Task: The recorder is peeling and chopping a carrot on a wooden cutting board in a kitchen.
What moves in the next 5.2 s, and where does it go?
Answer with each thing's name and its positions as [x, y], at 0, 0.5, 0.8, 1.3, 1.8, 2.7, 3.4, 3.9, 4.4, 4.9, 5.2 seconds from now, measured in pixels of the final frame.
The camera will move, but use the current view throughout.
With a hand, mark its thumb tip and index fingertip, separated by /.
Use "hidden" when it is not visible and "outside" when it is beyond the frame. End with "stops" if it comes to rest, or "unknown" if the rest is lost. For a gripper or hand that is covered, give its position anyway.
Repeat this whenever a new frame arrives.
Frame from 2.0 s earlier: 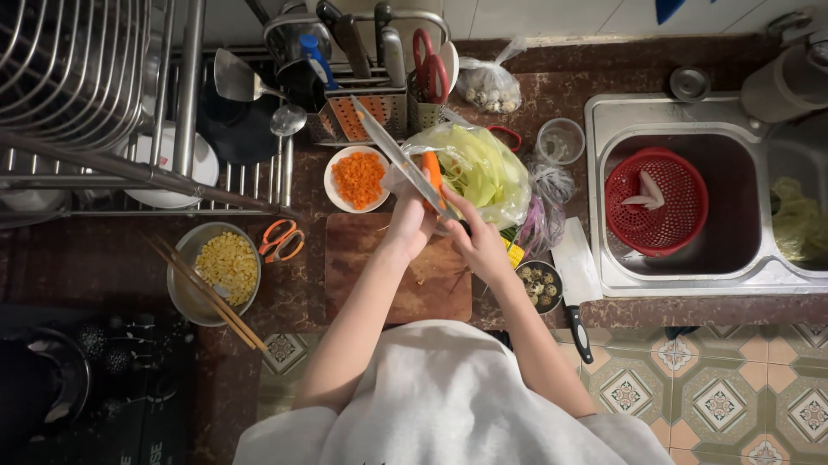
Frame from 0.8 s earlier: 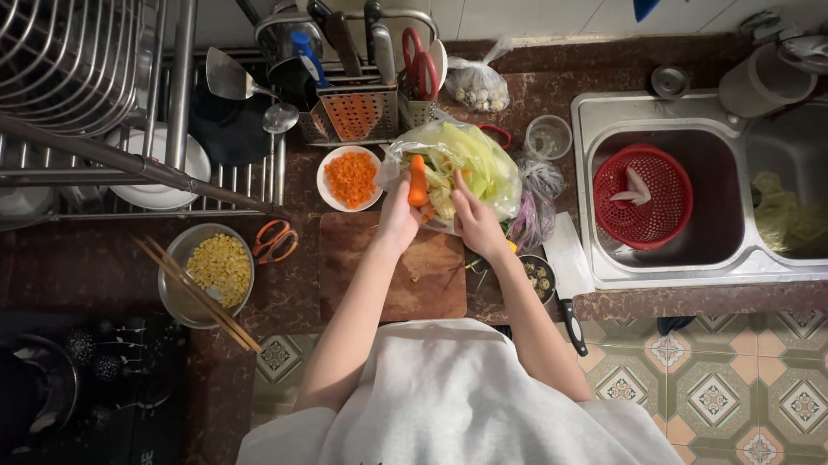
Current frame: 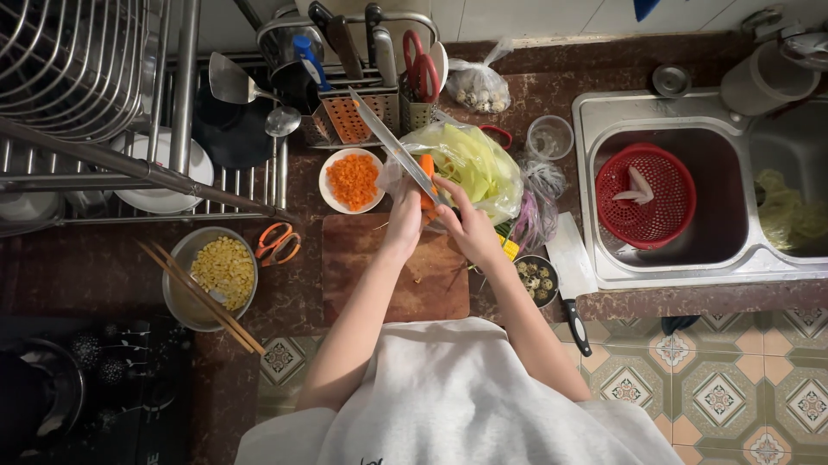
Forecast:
carrot piece: [427, 181] [426, 183] [425, 188] [422, 193] [410, 184] [421, 179] [433, 169] [441, 168] [450, 173] [452, 186] [451, 194]
long kitchen knife with black handle: [413, 168] [408, 166] [408, 155] [408, 147] [427, 155] [402, 175] [425, 176] [427, 166] [434, 155] [428, 156] [425, 147]
left hand: [414, 179]/[423, 163] [413, 178]/[423, 164] [414, 176]/[427, 164] [410, 179]/[423, 165] [395, 179]/[407, 169] [405, 169]/[413, 164] [421, 164]/[433, 161] [429, 169]/[432, 161] [438, 177]/[450, 171] [438, 185]/[450, 173] [434, 184]/[449, 176]
right hand: [438, 208]/[440, 180] [431, 207]/[437, 177] [431, 199]/[436, 165] [433, 190]/[436, 163] [446, 182]/[436, 166] [433, 212]/[432, 181] [464, 205]/[450, 172] [463, 200]/[458, 173] [468, 193]/[467, 159] [463, 192]/[461, 156] [458, 183]/[457, 160]

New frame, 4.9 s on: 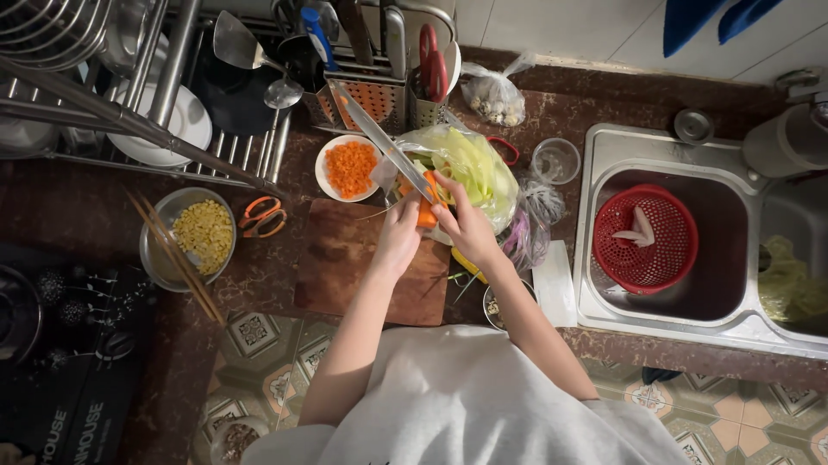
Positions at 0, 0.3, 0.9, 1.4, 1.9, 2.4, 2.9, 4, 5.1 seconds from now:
carrot piece: [428, 200] [425, 208] [392, 206] [399, 176] [415, 169] [419, 167] [426, 172] [422, 195] [407, 166]
long kitchen knife with black handle: [405, 167] [403, 157] [413, 167] [397, 195] [396, 189] [394, 174] [403, 163] [405, 149] [386, 193]
left hand: [414, 197]/[429, 186] [409, 195]/[427, 189] [378, 200]/[396, 196] [383, 174]/[400, 166] [401, 169]/[419, 168] [404, 168]/[418, 161] [412, 172]/[424, 159] [409, 184]/[424, 167] [390, 165]/[408, 156]
right hand: [433, 208]/[439, 172] [431, 199]/[435, 175] [432, 170]/[442, 201] [429, 221]/[427, 180] [431, 227]/[429, 188] [429, 218]/[433, 190] [430, 209]/[436, 176] [430, 195]/[434, 164] [420, 229]/[422, 183]

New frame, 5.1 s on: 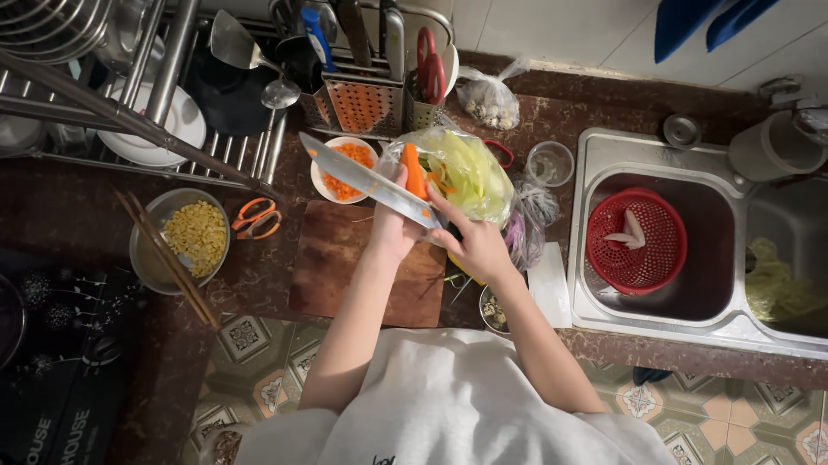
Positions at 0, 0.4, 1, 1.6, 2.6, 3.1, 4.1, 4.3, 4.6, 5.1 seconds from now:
carrot piece: [414, 172] [412, 171] [426, 173] [435, 188] [427, 216] [392, 200] [418, 175] [419, 174] [422, 178] [427, 192]
long kitchen knife with black handle: [396, 198] [394, 189] [400, 170] [405, 164] [403, 156] [411, 175] [400, 187] [398, 179] [401, 168] [405, 158]
left hand: [397, 170]/[415, 162] [400, 167]/[414, 157] [413, 175]/[423, 170] [421, 187]/[435, 176] [413, 204]/[431, 192] [379, 191]/[394, 180] [406, 178]/[416, 171] [405, 174]/[414, 165] [410, 177]/[421, 165] [415, 186]/[429, 169]
right hand: [429, 233]/[432, 188] [428, 230]/[432, 188] [434, 215]/[440, 183] [437, 212]/[447, 181] [430, 211]/[444, 179] [442, 190]/[439, 221] [436, 229]/[442, 187] [433, 228]/[432, 189] [433, 224]/[441, 184] [434, 210]/[446, 165]

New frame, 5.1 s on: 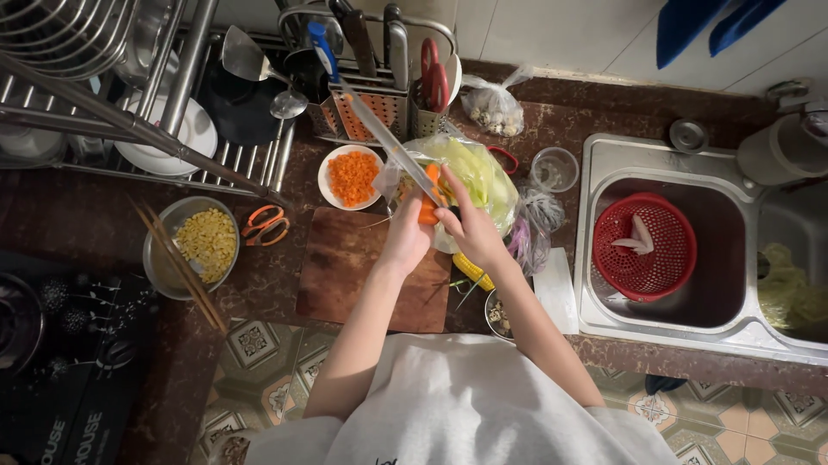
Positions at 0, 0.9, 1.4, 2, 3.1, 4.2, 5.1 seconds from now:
carrot piece: [430, 195] [406, 212] [400, 184] [408, 179] [421, 180] [419, 181] [423, 207]
long kitchen knife with black handle: [408, 161] [423, 155] [408, 194] [390, 185] [404, 183] [395, 173] [400, 168]
left hand: [418, 189]/[432, 173] [393, 203]/[410, 193] [385, 177]/[397, 160] [400, 182]/[405, 172] [410, 181]/[416, 170] [408, 183]/[415, 169] [410, 193]/[425, 182]
right hand: [437, 212]/[448, 168] [451, 191]/[437, 190] [433, 214]/[430, 186] [419, 226]/[425, 191] [439, 223]/[442, 182] [429, 216]/[433, 182] [426, 204]/[434, 173]

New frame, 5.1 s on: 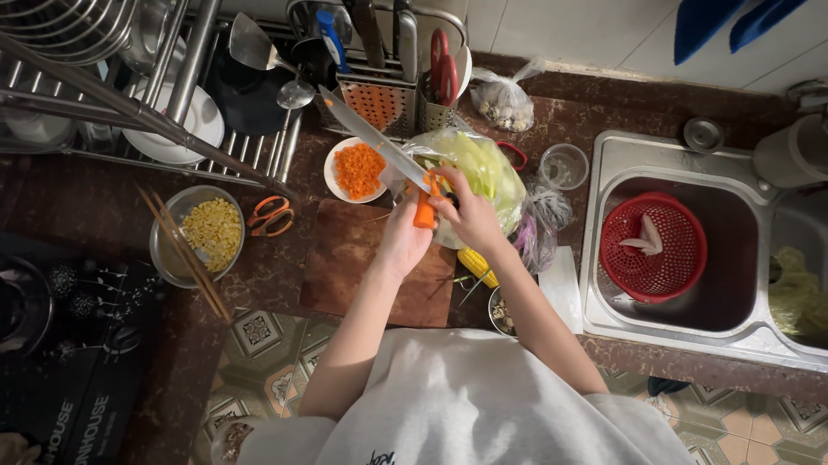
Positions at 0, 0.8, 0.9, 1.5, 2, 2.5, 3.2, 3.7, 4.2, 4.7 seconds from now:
carrot piece: [426, 204] [396, 200] [398, 199] [399, 169] [403, 170] [410, 173] [423, 172] [434, 180] [429, 182] [438, 193]
long kitchen knife with black handle: [404, 164] [418, 180] [422, 182] [407, 192] [386, 186] [392, 183] [401, 172] [410, 164] [401, 169] [452, 153]
left hand: [414, 190]/[429, 179] [377, 193]/[400, 188] [375, 189]/[399, 183] [392, 180]/[387, 152] [399, 178]/[394, 152] [399, 178]/[396, 153] [421, 179]/[414, 159] [423, 185]/[430, 162] [415, 186]/[423, 167] [420, 193]/[442, 178]
right hand: [429, 201]/[438, 170] [442, 189]/[449, 215] [442, 191]/[452, 227] [447, 218]/[440, 183] [424, 225]/[426, 187] [432, 223]/[425, 186] [440, 220]/[438, 182] [440, 208]/[445, 172] [438, 211]/[444, 168] [464, 174]/[456, 164]

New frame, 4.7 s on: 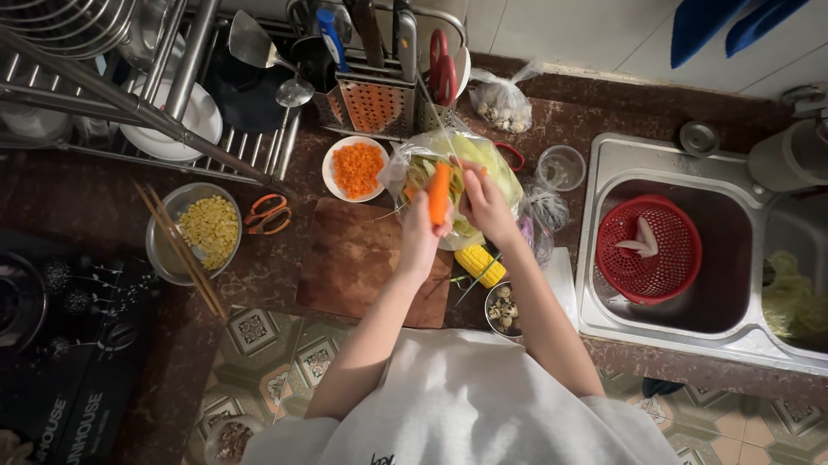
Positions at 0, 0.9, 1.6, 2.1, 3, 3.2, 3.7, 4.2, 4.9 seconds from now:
carrot piece: [440, 192] [407, 169] [416, 170] [419, 168] [405, 178] [401, 173] [411, 168] [414, 174] [402, 208]
long kitchen knife with black handle: [454, 152] [385, 186] [391, 177] [396, 165] [429, 142] [425, 153] [387, 181] [391, 170] [426, 166]
left hand: [422, 193]/[444, 178] [393, 171]/[406, 160] [403, 172]/[411, 162] [405, 171]/[411, 162] [392, 180]/[408, 168] [388, 179]/[405, 171] [397, 173]/[404, 152] [401, 181]/[403, 159] [388, 210]/[401, 195]
right hand: [466, 175]/[458, 164] [422, 223]/[423, 182] [431, 216]/[434, 177] [428, 209]/[433, 168] [456, 174]/[441, 185] [450, 183]/[438, 188] [427, 220]/[427, 189] [424, 213]/[429, 180] [440, 188]/[432, 180]

